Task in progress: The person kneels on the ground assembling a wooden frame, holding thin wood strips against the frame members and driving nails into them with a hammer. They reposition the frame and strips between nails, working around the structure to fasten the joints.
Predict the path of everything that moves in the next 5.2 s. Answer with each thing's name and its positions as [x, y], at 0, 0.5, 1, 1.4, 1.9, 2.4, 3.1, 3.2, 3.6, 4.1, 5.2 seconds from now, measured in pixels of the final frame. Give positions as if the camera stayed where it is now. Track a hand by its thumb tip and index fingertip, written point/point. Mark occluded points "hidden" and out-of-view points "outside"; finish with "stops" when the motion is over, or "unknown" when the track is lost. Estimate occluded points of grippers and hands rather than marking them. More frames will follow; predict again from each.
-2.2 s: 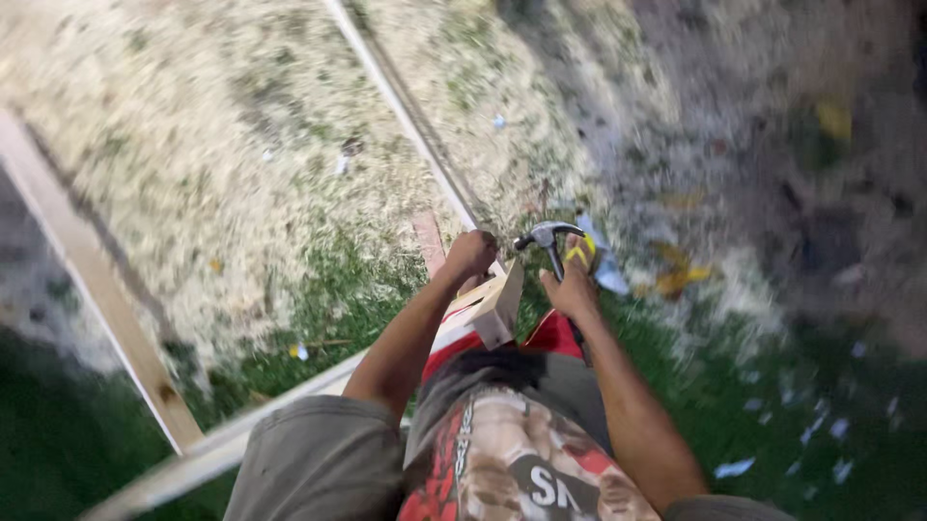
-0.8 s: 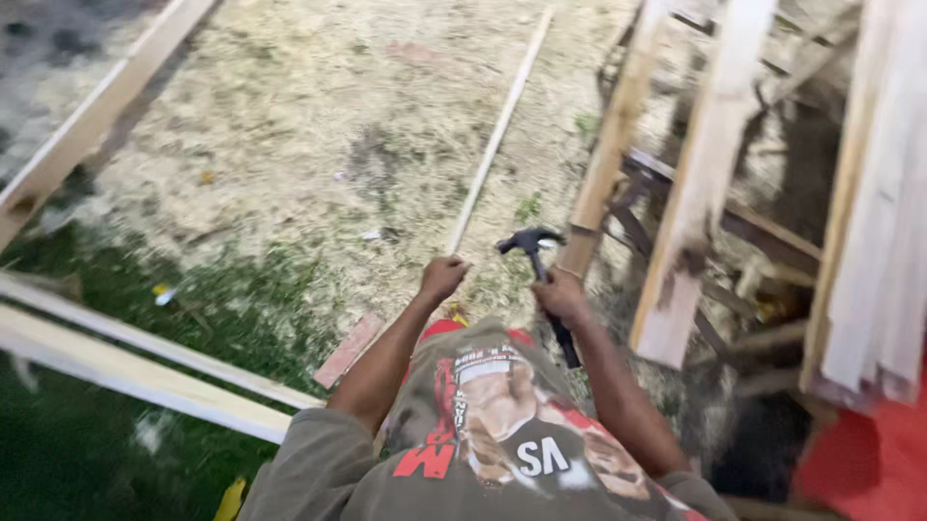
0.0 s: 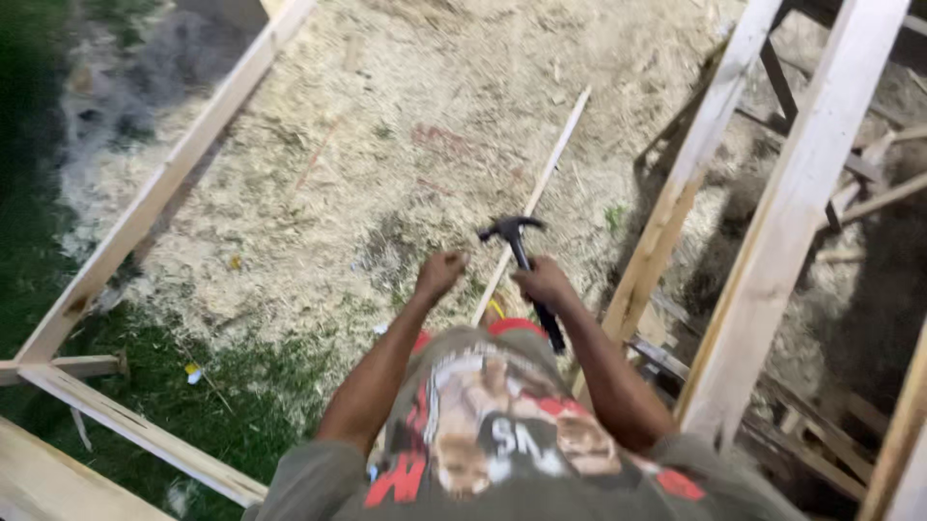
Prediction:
black claw hammer: [524, 263] [558, 153] outside outside outside outside outside outside outside outside outside
left hand: [475, 251]/[470, 255] [516, 143]/[516, 149] outside outside outside outside outside outside outside outside outside
right hand: [510, 270]/[516, 270] [548, 161]/[552, 164] outside outside outside outside outside outside outside outside outside

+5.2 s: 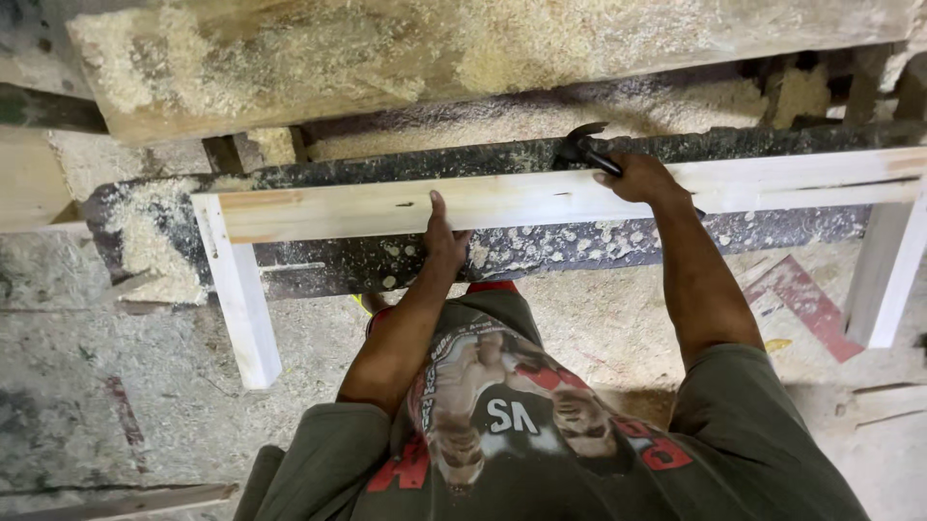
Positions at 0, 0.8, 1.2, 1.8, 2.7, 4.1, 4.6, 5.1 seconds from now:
black claw hammer: [611, 166] [442, 248] [321, 307] [196, 326] [55, 431] [156, 465] [168, 442] [189, 477]
wooden board with two legs: [543, 198] [334, 278] [233, 348] [116, 374] outside [134, 411] [151, 395] [175, 405]
left hand: [434, 187]/[447, 201] [234, 295]/[249, 277] [121, 391]/[139, 364] outside/[21, 399] outside [113, 374]/[124, 369] [141, 361]/[152, 357] [167, 363]/[141, 335]
right hand: [596, 179]/[605, 168] [435, 272]/[458, 255] [317, 327]/[336, 305] [204, 345]/[203, 325] [50, 443]/[65, 433] [146, 460]/[157, 466] [160, 441]/[174, 442] [187, 474]/[200, 477]

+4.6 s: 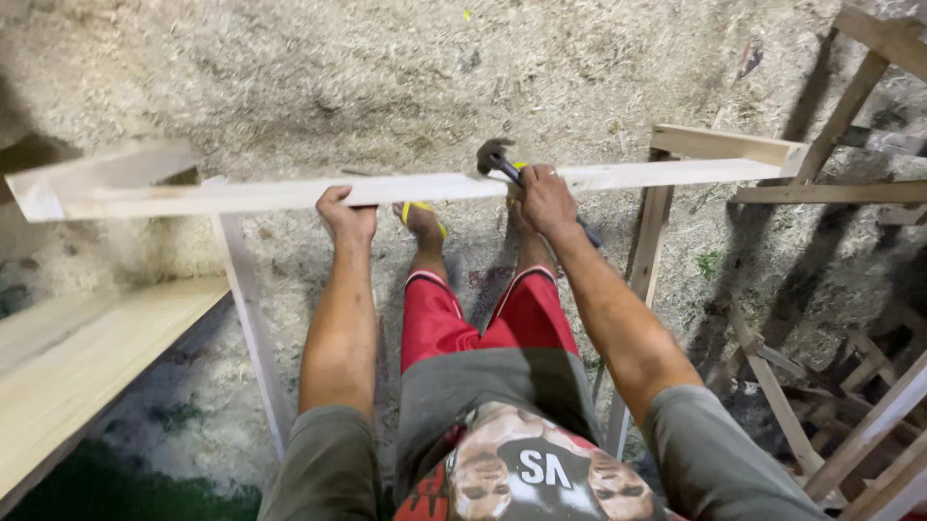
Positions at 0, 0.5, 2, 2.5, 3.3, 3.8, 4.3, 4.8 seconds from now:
black claw hammer: [519, 177] [600, 170] [699, 183] [725, 222] [735, 257] [726, 261] stops
wooden board with two legs: [427, 187] [471, 177] [627, 180] [572, 186] [588, 184] [585, 195] [602, 190] [593, 197]
long thin wooden rail: [640, 282] [640, 282] hidden [698, 215] [695, 252] stops
left hand: [338, 169]/[340, 159] [385, 165]/[312, 177] [710, 180]/[712, 178] [691, 173]/[689, 172] [705, 191]/[714, 163] [713, 211]/[729, 209] [716, 220]/[734, 213] [721, 209]/[738, 199]
right hand: [514, 188]/[521, 168] [595, 172]/[608, 155] [676, 172]/[681, 174] [699, 226]/[709, 223] [707, 268]/[717, 265] [699, 272]/[709, 272] stops

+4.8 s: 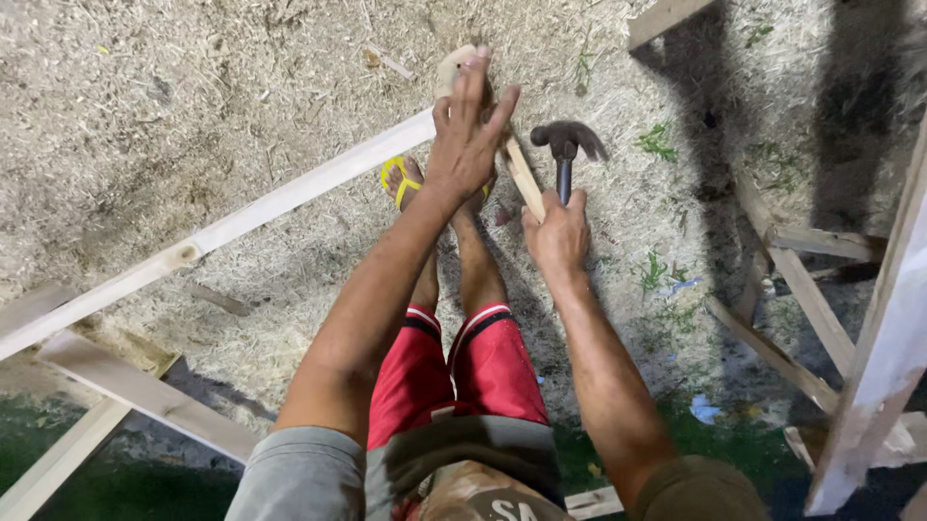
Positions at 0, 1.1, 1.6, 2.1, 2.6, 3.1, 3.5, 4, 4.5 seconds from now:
black claw hammer: [563, 175] [553, 161] [556, 160] [551, 200] [558, 214] [532, 200] [537, 196] [573, 188] [551, 185]
wooden board with two legs: [210, 237] [213, 252] [217, 251] [223, 247] [234, 242] [229, 241] [233, 240] [226, 238] [214, 242]
long thin wooden rail: [526, 181] [517, 170] [525, 182] [528, 203] [533, 213] [603, 379] [597, 368] [561, 301] [561, 301]
left hand: [501, 117]/[518, 89] [478, 143]/[448, 68] [523, 154]/[449, 94] [515, 140]/[460, 112] [513, 134]/[461, 108] [511, 128]/[461, 105] [518, 130]/[462, 106] [482, 152]/[459, 109] [465, 123]/[463, 107]
right hand: [525, 213]/[543, 199] [515, 197]/[534, 186] [522, 191]/[544, 161] [546, 229]/[557, 211] [543, 226]/[552, 209] [533, 217]/[544, 202] [536, 217]/[550, 197] [553, 205]/[560, 189] [539, 200]/[542, 191]

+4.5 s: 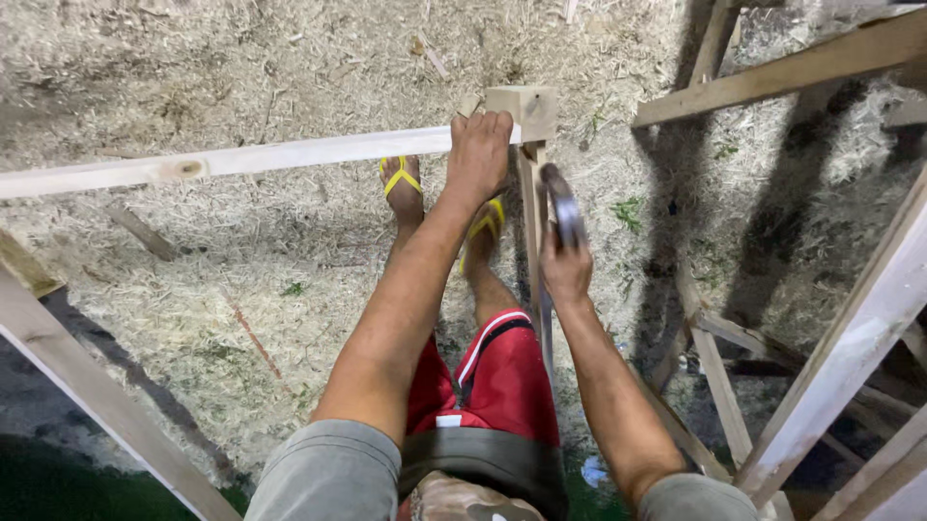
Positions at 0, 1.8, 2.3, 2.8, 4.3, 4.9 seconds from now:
black claw hammer: [562, 214] hidden hidden [729, 61] [135, 198] outside
wooden board with two legs: [217, 162] [235, 167] [231, 170] [229, 171] [65, 196] outside
long thin wooden rail: [542, 311] [542, 264] [540, 263] [540, 255] [339, 397] hidden
left hand: [504, 135]/[508, 120] [556, 158]/[515, 120] [553, 161]/[513, 126] [552, 160]/[513, 124] [160, 286]/[129, 284] outside

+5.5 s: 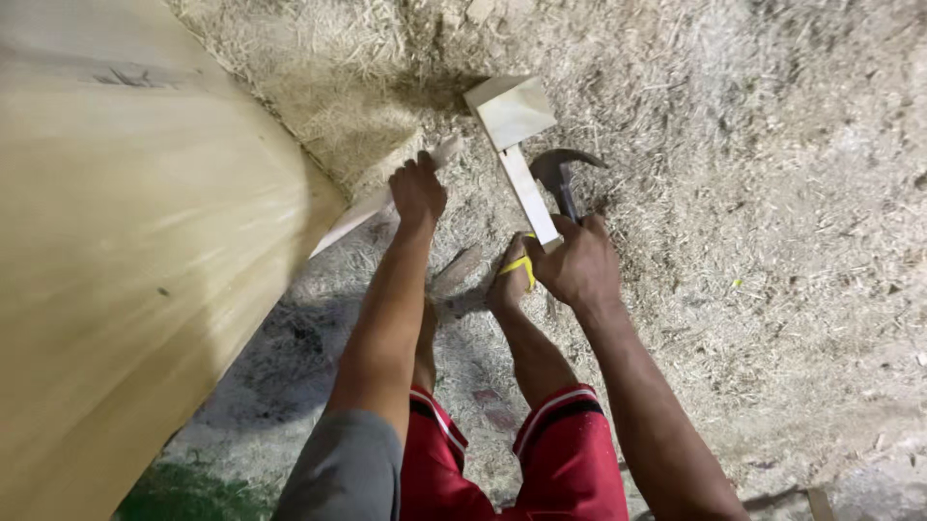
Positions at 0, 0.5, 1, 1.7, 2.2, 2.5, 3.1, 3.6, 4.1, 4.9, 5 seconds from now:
black claw hammer: [565, 195] [564, 214] [540, 243] [545, 262] [546, 257] [546, 253] [568, 270] [591, 201] [589, 206] [713, 166] [711, 182]
wooden board with two legs: [539, 220] [565, 292] [557, 355] [566, 374] [568, 370] [567, 366] [574, 370] [579, 378] stops
long pale wooden rail: [355, 220] [355, 229] [355, 226] [354, 244] [345, 255] [346, 247] [347, 249] [357, 247] stops
left hand: [439, 168]/[421, 137] [404, 200]/[398, 187] [392, 219]/[389, 201] [399, 223]/[399, 212] [411, 238]/[409, 223] [419, 223]/[417, 207] [434, 222]/[432, 201] stops
right hand: [529, 239]/[555, 216] [537, 261]/[564, 238] [514, 288]/[544, 263] [519, 292]/[543, 269] [519, 297]/[546, 277] [520, 290]/[547, 268] [528, 290]/[586, 248] [595, 199]/[596, 194] [606, 206]/[614, 189] [666, 172]/[669, 167] [679, 179]/[699, 164]

